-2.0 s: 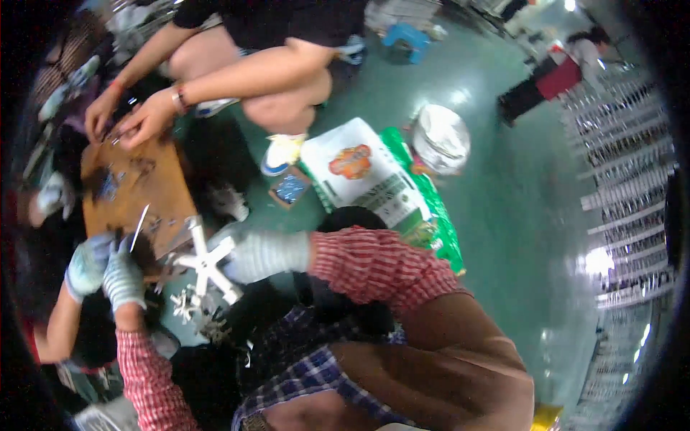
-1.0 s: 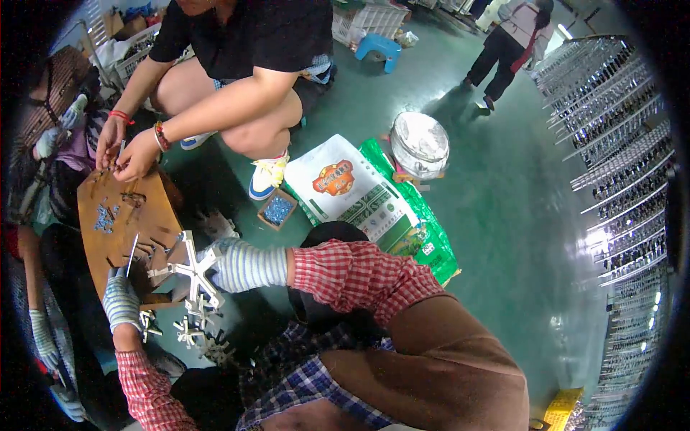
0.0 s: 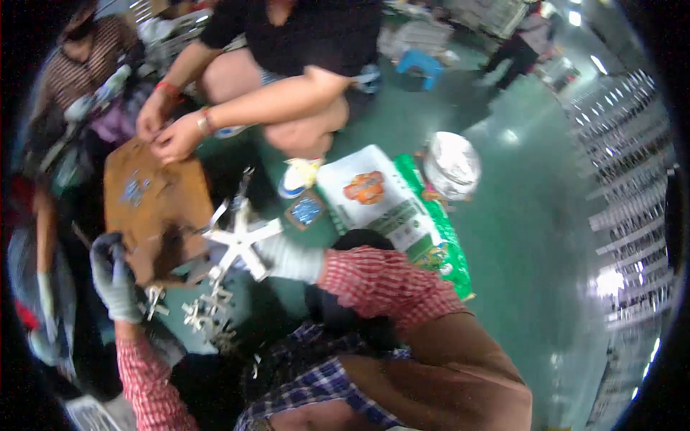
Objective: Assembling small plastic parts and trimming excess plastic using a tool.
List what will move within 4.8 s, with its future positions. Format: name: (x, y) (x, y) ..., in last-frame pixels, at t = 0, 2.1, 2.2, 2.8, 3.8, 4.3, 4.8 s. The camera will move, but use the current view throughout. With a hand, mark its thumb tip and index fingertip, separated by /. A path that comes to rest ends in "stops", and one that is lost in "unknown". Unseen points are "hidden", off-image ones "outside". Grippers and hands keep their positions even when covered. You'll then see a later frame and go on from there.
white five-armed plastic star: (239, 240) (201, 285) (199, 284) (213, 312) (249, 304) (261, 312) (253, 291)
green-handled screwdriver: hidden (153, 306) (152, 306) (152, 309) (193, 324) (206, 326) (176, 316)
bent metal clip with screw: (84, 236) hidden hidden hidden (220, 318) (230, 322) (208, 317)
left hand: (121, 248)/(116, 237) (180, 297)/(181, 288) (177, 300)/(179, 290) (180, 314)/(184, 313) (213, 314)/(218, 318) (231, 338)/(231, 330) (187, 317)/(209, 308)
right hand: (237, 243)/(222, 237) (205, 273)/(206, 269) (203, 274)/(204, 269) (218, 300)/(212, 301) (245, 310)/(243, 304) (269, 335)/(248, 336) (253, 316)/(232, 312)

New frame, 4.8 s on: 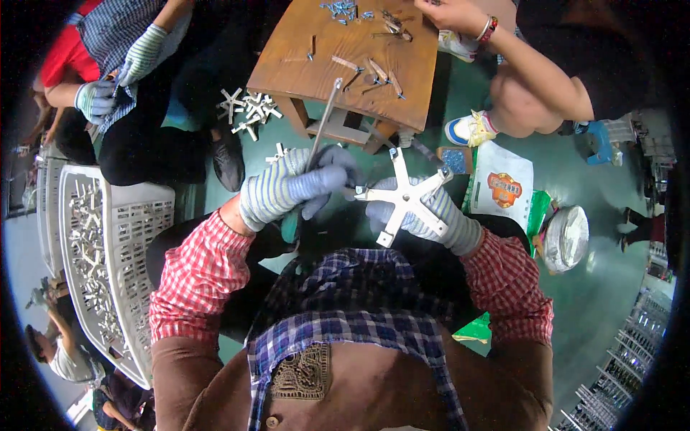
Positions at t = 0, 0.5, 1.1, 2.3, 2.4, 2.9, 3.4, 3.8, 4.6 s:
white five-armed plastic star: (406, 197) (442, 196) (443, 198) (432, 199) (431, 199) (429, 212) (410, 210) (397, 202) (425, 168)
green-handled screwdriver: (314, 157) (281, 208) (323, 243) (313, 241) (313, 239) (349, 222) (322, 219) (282, 205) (294, 55)
bent metal clip with screw: (357, 187) (399, 208) (386, 167) (389, 169) (388, 169) (396, 200) (374, 208) (366, 214) (380, 179)
left hand: (344, 172)/(353, 177) (293, 198)/(322, 192) (341, 233)/(368, 230) (341, 221)/(365, 216) (342, 221)/(366, 215) (348, 232)/(366, 211) (320, 223)/(339, 203) (312, 207)/(327, 192) (300, 61)/(297, 53)
right hand: (384, 219)/(363, 197) (408, 188)/(411, 157) (426, 191)/(436, 160) (429, 177)/(424, 161) (428, 178)/(426, 166) (427, 205)/(422, 186) (397, 216)/(391, 202) (399, 214)/(393, 203) (416, 181)/(404, 158)

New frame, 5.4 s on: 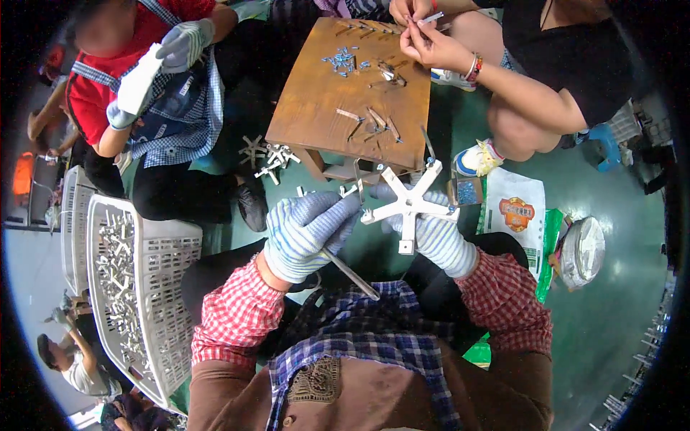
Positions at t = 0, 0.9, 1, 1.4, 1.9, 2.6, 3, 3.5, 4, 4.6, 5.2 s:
white five-armed plastic star: (411, 203) (410, 193) (410, 192) (407, 200) (409, 199) (410, 220) (408, 227) (418, 235) (419, 252) (413, 256) (414, 237)
green-handled screwdriver: (327, 254) (335, 254) (334, 254) (334, 253) (339, 257) (333, 212) (334, 208) (325, 211) (333, 232) (331, 224) (321, 211)
bent metal clip with screw: (358, 178) (362, 178) (362, 176) (362, 181) (366, 182) (363, 202) (363, 206) (384, 211) (386, 223) (381, 229) (367, 225)
left hand: (348, 218)/(357, 200) (343, 220)/(356, 205) (342, 219)/(357, 206) (341, 221)/(356, 202) (339, 226)/(359, 207) (359, 223)/(354, 210) (360, 223)/(355, 216) (366, 226)/(364, 218) (369, 235)/(369, 238) (360, 245)/(354, 230) (358, 234)/(352, 229)
right hand: (417, 191)/(382, 179) (395, 208)/(381, 190) (389, 215)/(380, 198) (393, 210)/(383, 206) (411, 196)/(400, 190) (396, 232)/(391, 200) (397, 240)/(389, 198) (403, 247)/(410, 213) (410, 244)/(416, 242) (406, 280)/(390, 241) (401, 232)/(386, 230)

